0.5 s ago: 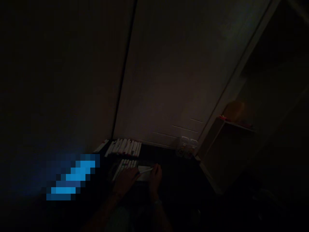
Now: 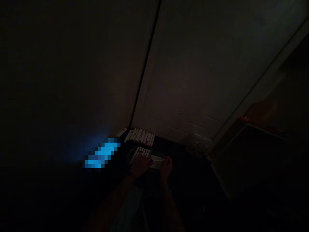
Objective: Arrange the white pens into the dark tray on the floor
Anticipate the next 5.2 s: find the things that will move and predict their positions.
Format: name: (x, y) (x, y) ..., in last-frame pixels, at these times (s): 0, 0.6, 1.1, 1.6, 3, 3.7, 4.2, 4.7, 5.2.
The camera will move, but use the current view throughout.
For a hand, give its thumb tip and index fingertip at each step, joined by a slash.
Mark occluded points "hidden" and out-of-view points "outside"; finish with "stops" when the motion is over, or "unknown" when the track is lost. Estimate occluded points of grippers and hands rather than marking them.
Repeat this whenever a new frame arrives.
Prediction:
left hand: (154, 163)/(153, 161) (149, 158)/(150, 157) (149, 158)/(149, 157) (150, 158)/(150, 157) (152, 161)/(150, 155) (151, 160)/(151, 155) (152, 160)/(150, 155) (152, 161)/(151, 156) (152, 161)/(151, 151)
right hand: (169, 159)/(165, 159) (167, 158)/(164, 159) (164, 158)/(162, 160) (166, 158)/(162, 160) (171, 159)/(169, 157) (171, 159)/(169, 157) (162, 160)/(160, 156) (157, 160)/(158, 156) (163, 159)/(165, 154)

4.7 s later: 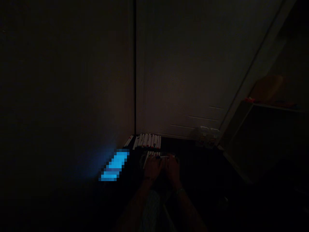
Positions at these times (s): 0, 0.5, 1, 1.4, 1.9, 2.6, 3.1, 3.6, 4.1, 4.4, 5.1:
white pen: (165, 157) (172, 155) (167, 157) (169, 157) (167, 158) (160, 159) (156, 158) (159, 159) (164, 154) (166, 153) (163, 156)
left hand: (162, 162)/(160, 157) (162, 161)/(159, 152) (161, 162)/(162, 158) (162, 163)/(163, 159) (161, 161)/(161, 159) (154, 156)/(154, 156) (152, 156)/(150, 151) (155, 157)/(152, 150) (157, 160)/(160, 156) (157, 161)/(160, 159) (158, 161)/(160, 158)
right hand: (167, 159)/(167, 155) (172, 158)/(174, 152) (167, 161)/(166, 156) (171, 160)/(170, 154) (172, 159)/(171, 154) (165, 162)/(163, 157) (161, 163)/(159, 161) (161, 162)/(159, 159) (165, 162)/(161, 158) (167, 160)/(164, 154) (164, 162)/(162, 159)

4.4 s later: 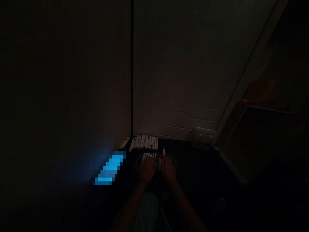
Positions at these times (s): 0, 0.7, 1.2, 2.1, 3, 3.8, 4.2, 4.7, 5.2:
white pen: (164, 155) (160, 157) (167, 155) (162, 159) (167, 158) (163, 163) stops
right hand: (164, 162)/(161, 156) (162, 163)/(159, 161) (169, 159)/(168, 156) (162, 162)/(161, 163) (165, 160)/(166, 161) (163, 163)/(162, 164) (165, 161)/(164, 159) (164, 163)/(164, 159) (164, 163)/(165, 157)

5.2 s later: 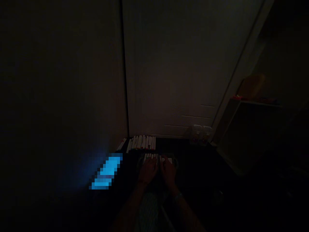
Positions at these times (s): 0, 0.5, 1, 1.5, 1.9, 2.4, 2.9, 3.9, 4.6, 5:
left hand: (156, 166)/(158, 159) (156, 166)/(158, 160) (156, 166)/(158, 160) (156, 166)/(158, 160) (156, 166)/(158, 160) (156, 165)/(157, 159) (157, 170)/(160, 160) (160, 172)/(161, 164) (161, 171)/(162, 164) (163, 177)/(162, 164)
right hand: (162, 162)/(163, 156) (161, 163)/(160, 161) (162, 163)/(161, 160) (162, 163)/(162, 160) (162, 165)/(161, 159) (161, 167)/(160, 160) (162, 165)/(160, 159) (161, 157)/(162, 153) stops

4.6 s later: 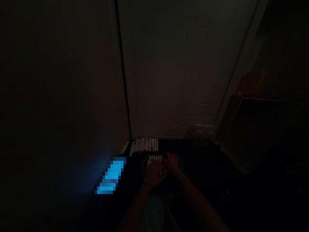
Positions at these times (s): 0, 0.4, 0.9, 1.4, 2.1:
right hand: (164, 157)/(165, 154) (165, 157)/(165, 155) (166, 158)/(165, 155) (168, 162)/(167, 158) (165, 166)/(163, 160)

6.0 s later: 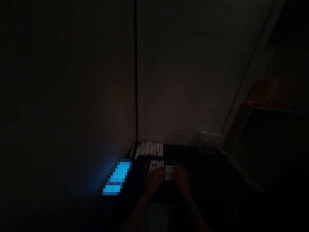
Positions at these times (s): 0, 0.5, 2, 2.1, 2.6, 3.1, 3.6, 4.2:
left hand: (164, 173)/(166, 172) (159, 169)/(161, 166) (161, 171)/(162, 169) (161, 171)/(162, 169) (160, 170)/(161, 168) stops
right hand: (176, 172)/(173, 169) (176, 170)/(174, 169) (170, 173)/(167, 171) (174, 171)/(171, 170) (179, 169)/(176, 168) (178, 169)/(175, 170) stops

